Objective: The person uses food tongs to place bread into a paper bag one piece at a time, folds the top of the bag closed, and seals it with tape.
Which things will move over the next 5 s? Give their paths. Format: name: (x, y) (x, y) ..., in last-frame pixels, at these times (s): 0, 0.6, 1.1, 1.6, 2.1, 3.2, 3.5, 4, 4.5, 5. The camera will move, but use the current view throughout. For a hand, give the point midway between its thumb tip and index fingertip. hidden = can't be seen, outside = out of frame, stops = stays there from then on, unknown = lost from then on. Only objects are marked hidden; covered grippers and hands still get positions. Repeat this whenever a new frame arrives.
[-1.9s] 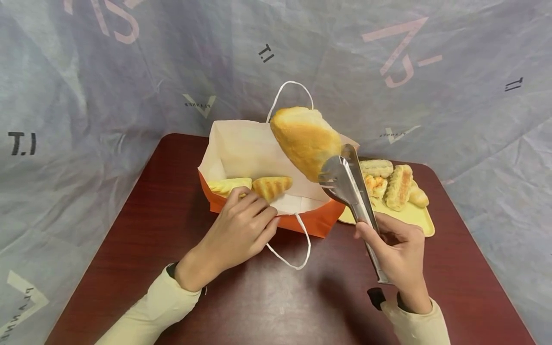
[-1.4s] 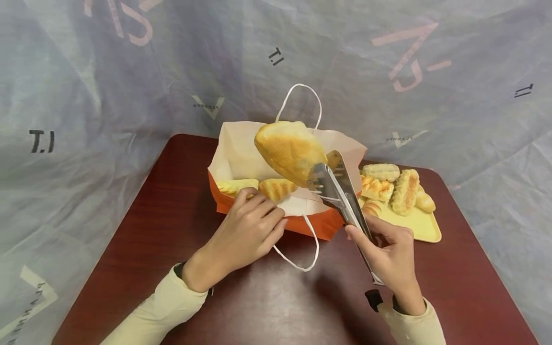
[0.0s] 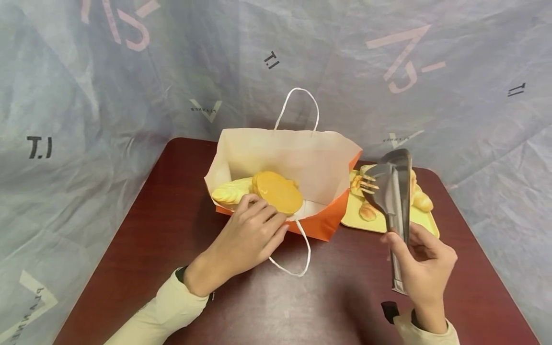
metal food tongs: (396, 213) (419, 233) (411, 237) (401, 236) (398, 229) (393, 224) (391, 223) (393, 225) (398, 225) (402, 223)
braided orange-topped bread: (362, 184) (362, 184) (362, 184) (362, 184) (362, 184) (362, 184) (362, 184) (371, 184) (378, 181) (386, 174)
right hand: (395, 231) (414, 241) (408, 244) (399, 244) (396, 237) (392, 234) (390, 230) (391, 231) (397, 228) (402, 225)

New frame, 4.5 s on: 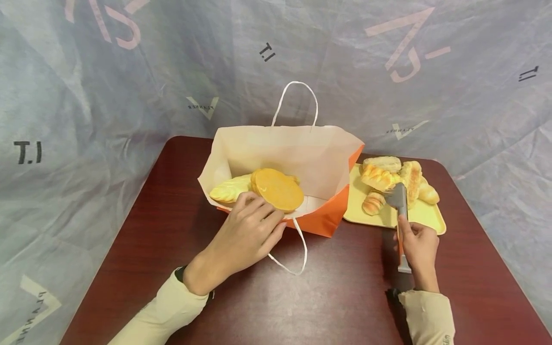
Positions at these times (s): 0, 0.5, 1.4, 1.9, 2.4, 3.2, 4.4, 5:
metal food tongs: (403, 220) (406, 218) (424, 222) (414, 219) (401, 219) (380, 209) (376, 206) hidden
braided orange-topped bread: (380, 177) (388, 171) (402, 154) (388, 142) (368, 142) (337, 139) (331, 144) (310, 193)
right hand: (401, 224) (406, 221) (422, 226) (414, 228) (403, 231) (383, 223) (378, 224) unknown

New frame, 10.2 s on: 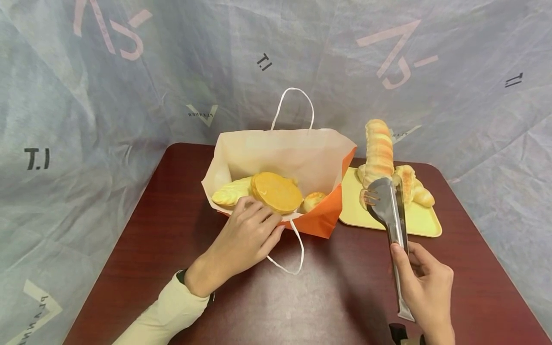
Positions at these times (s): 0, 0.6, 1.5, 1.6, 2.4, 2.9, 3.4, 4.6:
metal food tongs: (396, 238) (391, 238) (389, 236) (389, 235) (352, 226) (339, 211) (386, 212) hidden
long striped bread roll: (379, 155) (370, 152) (366, 150) (365, 148) (299, 158) (243, 178) stops
right hand: (396, 249) (393, 250) (392, 249) (391, 249) (360, 248) (341, 230) (387, 230) unknown

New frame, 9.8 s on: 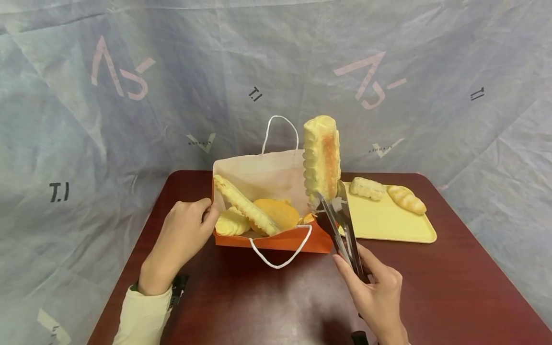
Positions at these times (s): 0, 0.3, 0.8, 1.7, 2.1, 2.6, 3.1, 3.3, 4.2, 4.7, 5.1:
metal food tongs: (342, 237) (332, 233) (323, 230) (351, 238) (383, 248) (397, 254) (421, 236) (423, 231) (414, 220) (415, 215) (417, 213)
ridged rectangular bread: (322, 161) (310, 162) (298, 160) (294, 211) stops
right hand: (343, 254) (334, 253) (322, 248) (352, 257) (384, 266) (403, 271) (427, 252) (430, 250) (426, 235) (427, 226) (424, 222)

